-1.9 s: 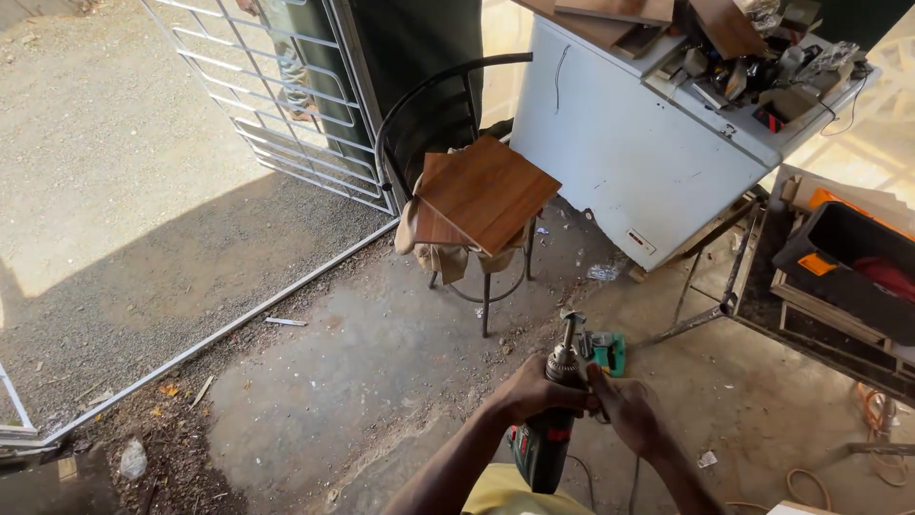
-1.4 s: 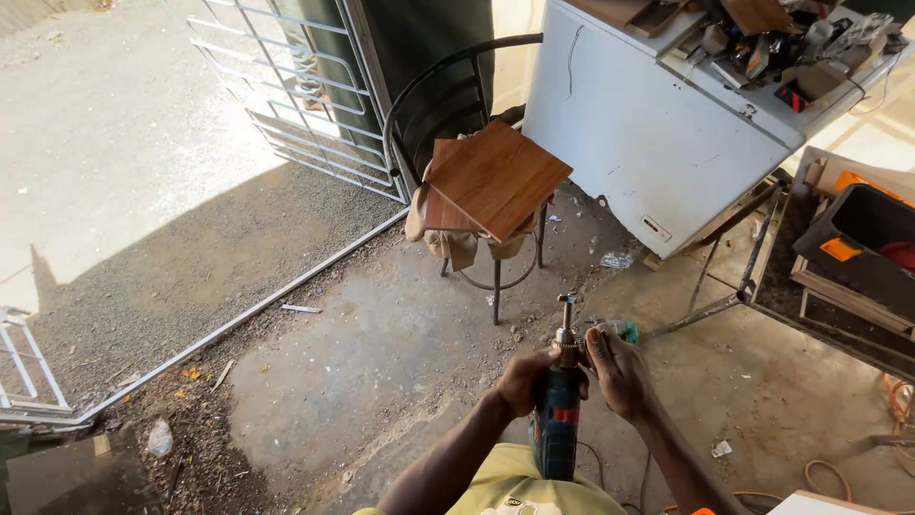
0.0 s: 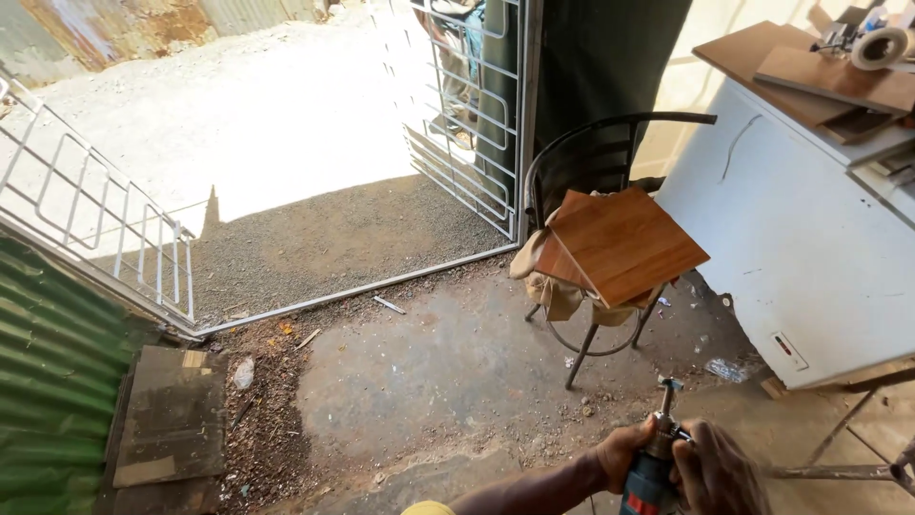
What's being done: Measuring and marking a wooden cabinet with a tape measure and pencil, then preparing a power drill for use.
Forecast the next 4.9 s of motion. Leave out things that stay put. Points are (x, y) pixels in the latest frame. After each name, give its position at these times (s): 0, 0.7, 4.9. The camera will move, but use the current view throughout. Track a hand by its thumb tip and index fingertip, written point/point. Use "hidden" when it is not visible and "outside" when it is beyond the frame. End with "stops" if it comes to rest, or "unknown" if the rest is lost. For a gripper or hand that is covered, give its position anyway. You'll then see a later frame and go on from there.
left hand: (653, 423)/(684, 455) (693, 418)/(697, 449) unknown
right hand: (681, 464)/(678, 446) (692, 432)/(699, 445) unknown

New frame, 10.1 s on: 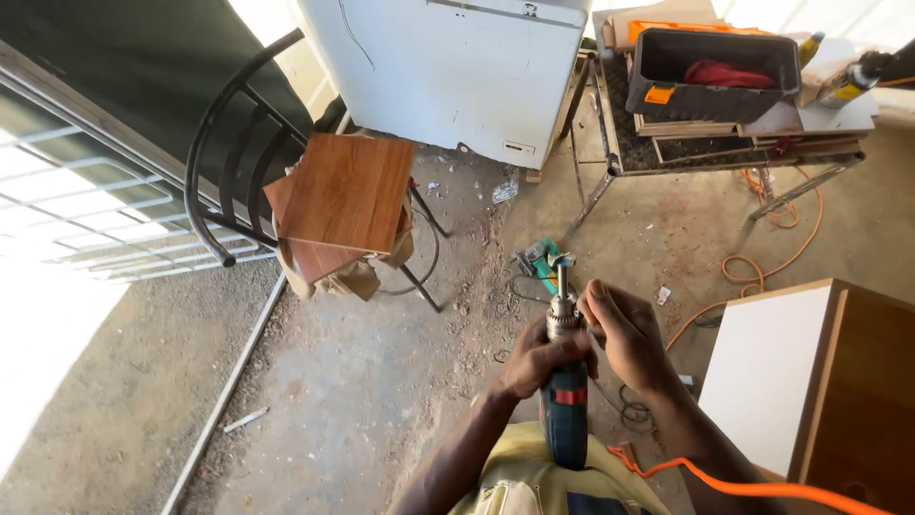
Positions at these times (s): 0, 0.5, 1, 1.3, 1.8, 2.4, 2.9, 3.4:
dark blue and red power drill: (566, 383) (585, 383) (573, 383) (575, 386) (571, 391) (576, 395) (574, 392) (516, 357)
metal chuck key: (586, 320) (600, 320) (612, 319) (615, 324) (599, 321) hidden hidden (630, 339)
left hand: (597, 333)/(595, 349) (601, 355)/(597, 351) (611, 365)/(605, 358) (621, 370)/(615, 363) (588, 308)/(600, 339) (606, 312)/(600, 338) (587, 304)/(597, 335) (501, 279)/(520, 315)
right hand: (591, 273)/(588, 319) (712, 260)/(695, 213) (625, 290)/(614, 324) (632, 296)/(621, 335) (623, 318)/(600, 333) (637, 313)/(600, 329) (607, 303)/(607, 336) (637, 326)/(620, 342)

